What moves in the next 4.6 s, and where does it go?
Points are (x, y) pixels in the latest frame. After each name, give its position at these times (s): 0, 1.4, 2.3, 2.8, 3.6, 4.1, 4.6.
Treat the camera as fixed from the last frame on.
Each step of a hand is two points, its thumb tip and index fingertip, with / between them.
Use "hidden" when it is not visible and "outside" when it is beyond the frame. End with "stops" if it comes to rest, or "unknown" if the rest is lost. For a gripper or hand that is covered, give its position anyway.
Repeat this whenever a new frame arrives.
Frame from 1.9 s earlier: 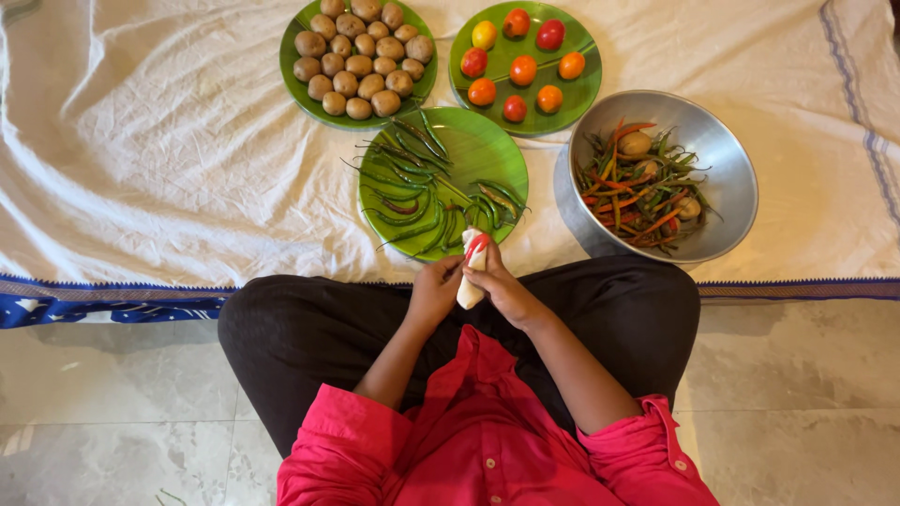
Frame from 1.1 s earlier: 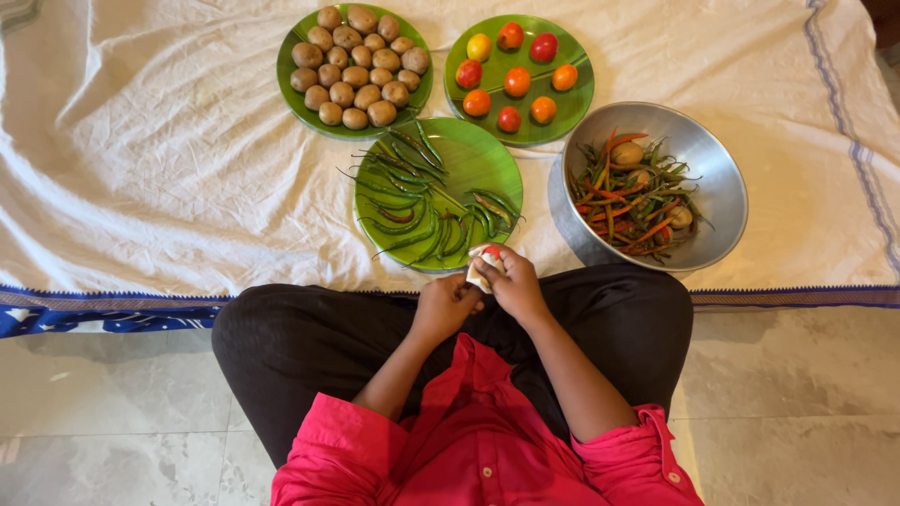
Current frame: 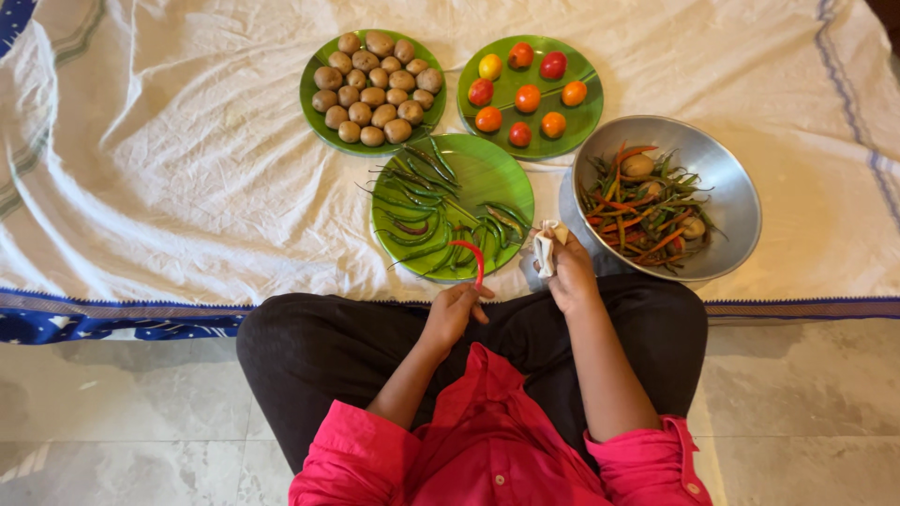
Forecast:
curved red chili: (477, 253) (497, 258) (487, 270) (474, 268) (484, 271) (496, 267) (513, 308)
small white wiping cloth: (547, 247) (496, 274) (545, 249) (481, 295) (496, 285) (504, 268) (521, 260)
left hand: (474, 289)/(489, 298) (477, 292)/(485, 307) (487, 296)/(482, 297) (465, 299)/(466, 282) (490, 320)/(486, 307) (494, 320)/(488, 307) (502, 326)/(495, 313)
right hand: (547, 229)/(539, 224) (491, 270)/(486, 260) (540, 235)/(536, 231) (471, 291)/(464, 270) (479, 276)/(488, 264) (485, 269)/(498, 263) (504, 253)/(518, 251)

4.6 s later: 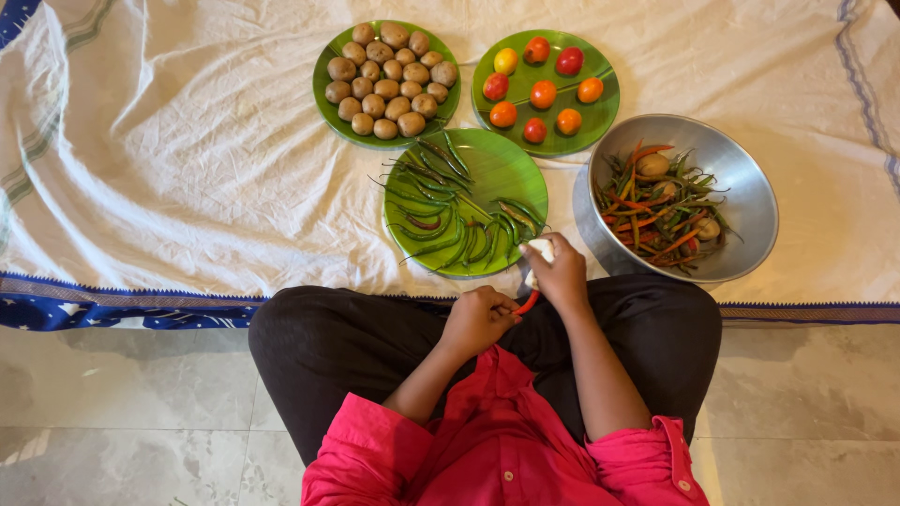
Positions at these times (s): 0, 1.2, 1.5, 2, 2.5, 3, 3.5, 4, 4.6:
curved red chili: (529, 302) hidden hidden (478, 268) (480, 258) (468, 240) (537, 204) (538, 208) (527, 202)
small white wiping cloth: (539, 254) (492, 284) (492, 277) (491, 301) (495, 304) (510, 331) (516, 318) (517, 311) hidden
left hand: (517, 320)/(511, 307) (489, 282)/(481, 283) (480, 277)/(478, 273) (459, 258)/(464, 265) (452, 272)/(464, 264) (458, 235)/(464, 234) (521, 210)/(523, 206) (517, 212)/(521, 204) (616, 214)/(609, 206)
right hand: (522, 247)/(535, 245) (485, 279)/(487, 267) (482, 276)/(487, 265) (482, 278)/(487, 269) (497, 269)/(500, 268) (494, 291)/(503, 285) (498, 304)/(511, 293) (503, 306)/(515, 294) (500, 314)/(504, 298)

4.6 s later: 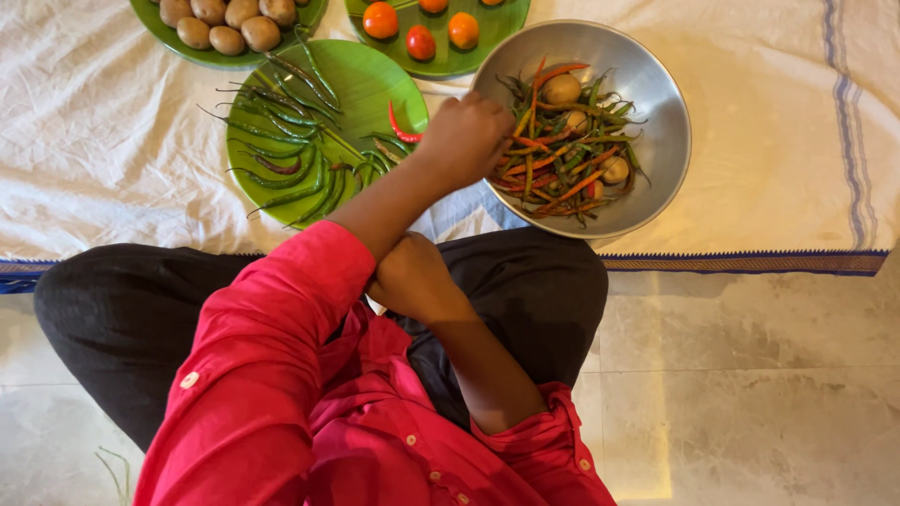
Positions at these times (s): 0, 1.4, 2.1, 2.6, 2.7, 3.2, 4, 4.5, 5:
small white wiping cloth: hidden hidden (346, 262) (351, 241) (351, 236) (361, 221) (365, 219) (340, 243) (359, 225)
yellow-orange chili: hidden (531, 158) (351, 215) (364, 219) (366, 217) (372, 208) (357, 215) (348, 219) (365, 218)
left hand: (504, 145)/(498, 134) (485, 167)/(488, 156) (344, 271)/(351, 256) (348, 261)/(348, 257) (351, 258)/(351, 255) (352, 256)/(356, 249) (355, 256)/(374, 256) (356, 268)/(357, 260) (363, 266)/(361, 262)
right hand: (355, 275)/(361, 255) (358, 301)/(368, 277) (333, 282)/(326, 246) (340, 245)/(346, 235) (341, 239)/(349, 226) (351, 219)/(370, 211) (356, 212)/(364, 210) (316, 256)/(327, 237) (337, 221)/(358, 210)

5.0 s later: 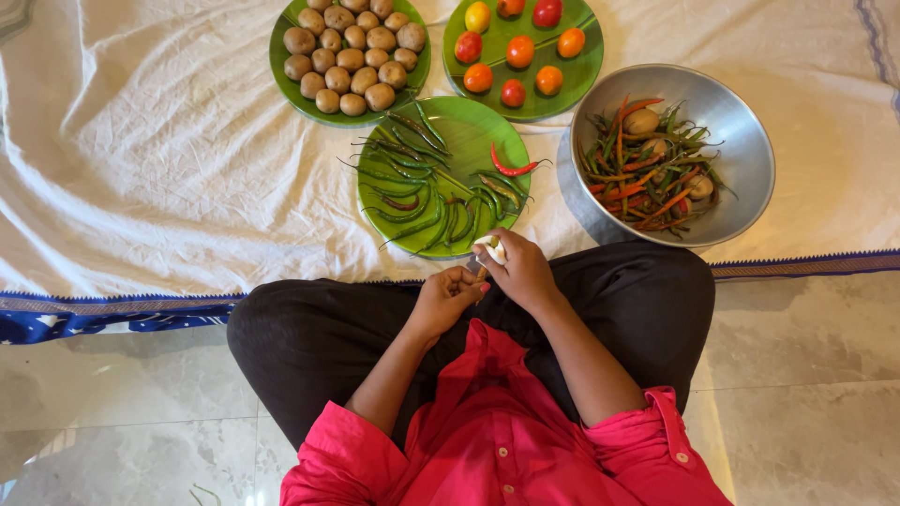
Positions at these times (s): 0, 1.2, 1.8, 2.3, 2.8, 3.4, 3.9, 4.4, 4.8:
small white wiping cloth: (491, 250) (475, 259) (494, 241) (529, 220) (475, 255) (488, 251) (561, 208) stops
yellow-orange chili: (489, 246) (483, 252) (484, 262) (468, 263) (461, 234) (487, 246) (478, 248) (451, 123) (438, 111)
left hand: (484, 290)/(480, 287) (472, 285)/(471, 255) (483, 278)/(465, 261) (467, 275)/(459, 264) (453, 267)/(452, 256) (471, 284)/(471, 272) (459, 271)/(462, 263) (453, 143)/(448, 137) (456, 137)/(444, 126)
right hand: (475, 247)/(487, 238) (463, 267)/(464, 247) (483, 239)/(488, 230) (520, 211)/(517, 213) (470, 262)/(459, 238) (474, 253)/(475, 251) (550, 200)/(543, 206) stops

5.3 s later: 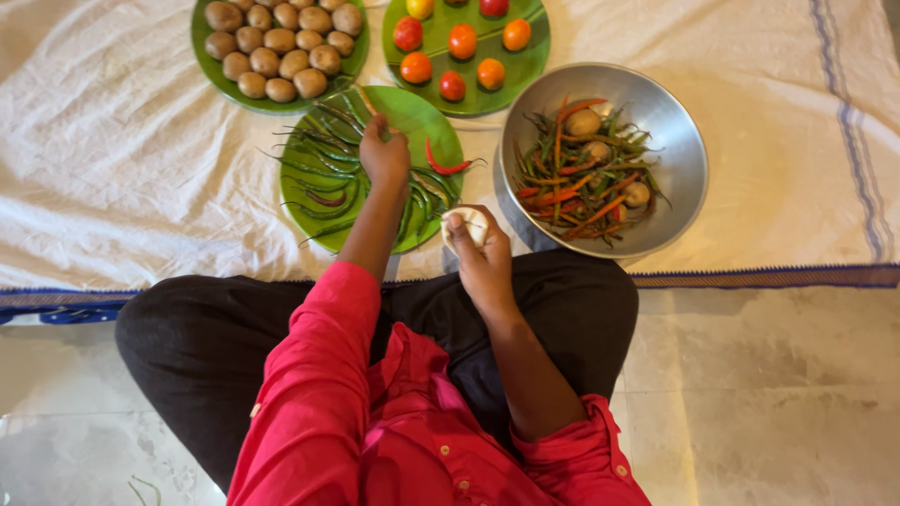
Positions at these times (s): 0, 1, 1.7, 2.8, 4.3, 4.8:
small white wiping cloth: (465, 226) (430, 237) (425, 247) (451, 233) (372, 291) (396, 271)
left hand: (402, 132)/(384, 111) (549, 233)/(533, 181) (552, 172)/(547, 139) (587, 170)/(589, 172) (368, 294)/(364, 277) (376, 294)/(368, 281)
right hand: (454, 218)/(448, 217) (423, 246)/(425, 228) (423, 255)/(426, 236) (432, 258)/(435, 238) (355, 301)/(358, 269) (383, 270)/(383, 267)

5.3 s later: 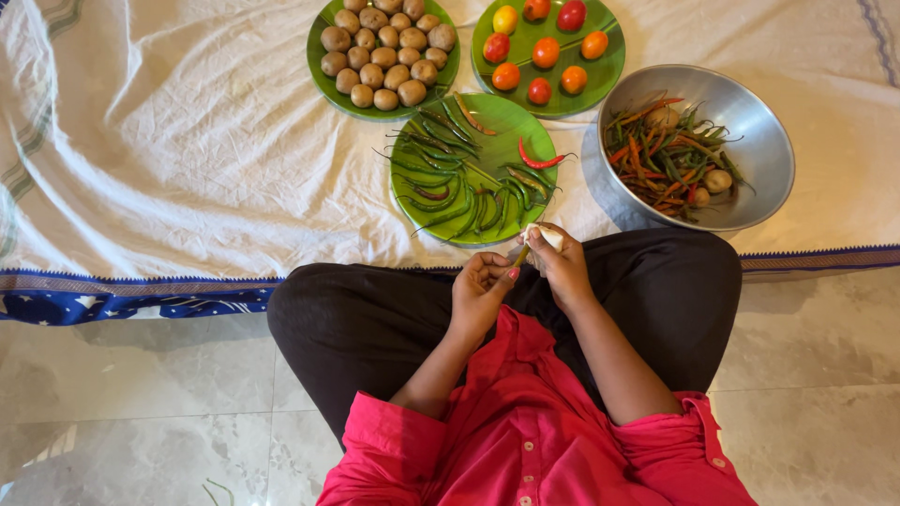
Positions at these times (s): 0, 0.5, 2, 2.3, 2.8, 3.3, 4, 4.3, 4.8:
small white wiping cloth: (543, 238) (524, 245) (519, 242) (522, 249) (505, 268) (498, 266) (513, 257) stops
olive-green chili: (522, 254) (512, 246) (495, 254) (497, 256) (492, 257) (479, 258) (486, 261) (487, 261) (479, 255)
left hand: (513, 272)/(506, 262) (501, 264)/(499, 257) (498, 258)/(496, 253) (495, 261)/(489, 256) (498, 259)/(491, 250) (479, 241)/(474, 244) (497, 256)/(493, 250) (496, 261)/(493, 254) (457, 237)/(457, 234)
right hand: (534, 232)/(525, 231) (538, 236)/(511, 228) (518, 241)/(507, 228) (511, 245)/(504, 244) (499, 277)/(490, 253) (491, 272)/(490, 261) (513, 246)/(495, 242) (502, 255)/(488, 250) (507, 250)/(494, 257)

